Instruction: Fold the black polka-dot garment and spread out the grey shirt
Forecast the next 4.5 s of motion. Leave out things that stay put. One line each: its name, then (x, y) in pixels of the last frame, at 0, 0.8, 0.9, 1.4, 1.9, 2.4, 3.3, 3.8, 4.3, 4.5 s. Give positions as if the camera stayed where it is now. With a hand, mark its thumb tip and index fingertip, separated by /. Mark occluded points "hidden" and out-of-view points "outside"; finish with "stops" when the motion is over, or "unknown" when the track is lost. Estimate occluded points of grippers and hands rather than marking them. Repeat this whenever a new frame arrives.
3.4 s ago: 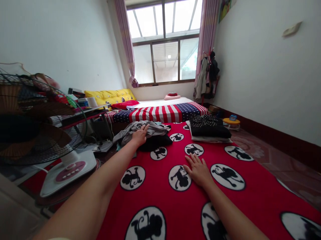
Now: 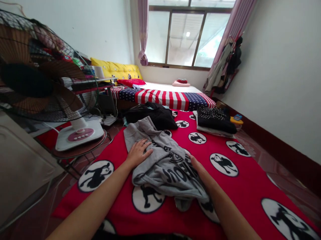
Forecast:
grey shirt with black print: (164, 164) (154, 159) (148, 160) (180, 145) (179, 146) (179, 147) (185, 158) (187, 160) (194, 151) (194, 151)
left hand: (151, 150)/(151, 143) (134, 138)/(138, 139) (129, 137)/(134, 136) (130, 137)/(133, 134) (147, 150)/(144, 137) (145, 150)/(148, 142) (171, 119)/(170, 110) (143, 150)/(148, 143) (166, 147)/(158, 142) (171, 152)/(165, 150)
right hand: (191, 157)/(184, 152) (160, 191)/(155, 189) (162, 179)/(158, 177) (222, 159)/(223, 158) (191, 167)/(180, 156) (214, 153)/(214, 151) (205, 209)/(198, 197) (203, 206)/(200, 207) (243, 169)/(233, 159) (242, 170)/(232, 158)

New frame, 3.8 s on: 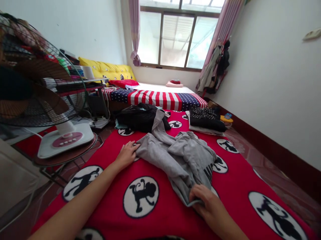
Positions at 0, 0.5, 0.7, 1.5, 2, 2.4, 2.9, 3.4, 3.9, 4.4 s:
grey shirt with black print: (180, 160) (185, 150) (185, 151) (157, 166) (157, 167) (176, 166) (171, 170) (172, 169) (174, 171) (168, 170)
left hand: (136, 152)/(141, 145) (159, 148)/(151, 143) (163, 153)/(159, 151) (117, 143)/(117, 146) (151, 162)/(153, 153) (157, 171)/(159, 157) (159, 170)/(160, 157) (159, 170)/(160, 157) (159, 170)/(160, 157) (156, 168)/(158, 157)
right hand: (195, 204)/(192, 205) (230, 166)/(221, 156) (230, 166)/(221, 156) (177, 199)/(174, 191) (184, 150)/(189, 143) (258, 174)/(268, 174) (189, 146)/(195, 134) (232, 146)/(233, 144) (227, 165)/(230, 165) (214, 152)/(210, 150)

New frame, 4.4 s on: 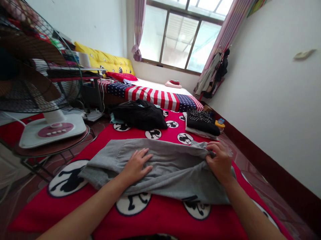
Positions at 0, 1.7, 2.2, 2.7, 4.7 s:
grey shirt with black print: (163, 170) (164, 183) (154, 182) (154, 146) (159, 166)
left hand: (151, 167)/(154, 156) (98, 185)/(107, 168) unknown
right hand: (208, 155)/(205, 152) (207, 175)/(192, 161) (225, 175)/(220, 168) (207, 130)/(211, 121) (233, 182)/(228, 182)

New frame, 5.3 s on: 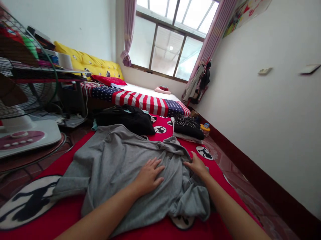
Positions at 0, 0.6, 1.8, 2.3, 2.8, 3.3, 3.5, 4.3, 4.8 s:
grey shirt with black print: (136, 173) (133, 175) (140, 174) (138, 177) (140, 176) (143, 177) (145, 176) (139, 170) (132, 179)
left hand: (163, 181)/(166, 169) (158, 169)/(161, 169) (158, 168)/(160, 162) (159, 173)/(162, 166) (159, 174)/(161, 165) (152, 187)/(157, 177) (112, 184)/(122, 181) (9, 212)/(24, 214) (92, 154)/(98, 149)
right hand: (185, 162)/(189, 155) (176, 164)/(178, 164) (198, 176)/(200, 177) (180, 151)/(183, 149) (176, 141)/(182, 138) (163, 156)/(163, 150) stops

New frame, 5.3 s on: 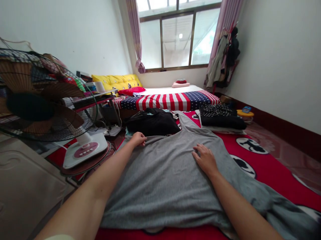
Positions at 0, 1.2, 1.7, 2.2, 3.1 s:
grey shirt with black print: (171, 177) (160, 173) (159, 176) (155, 177) (153, 173)
left hand: (147, 137)/(145, 136) (177, 164)/(177, 153) (177, 164)/(177, 153) (178, 164)/(177, 153) (171, 155)/(173, 157)
right hand: (194, 152)/(193, 148) (215, 175)/(210, 168) outside/(292, 235) (284, 200)/(281, 175) (257, 195)/(250, 188)

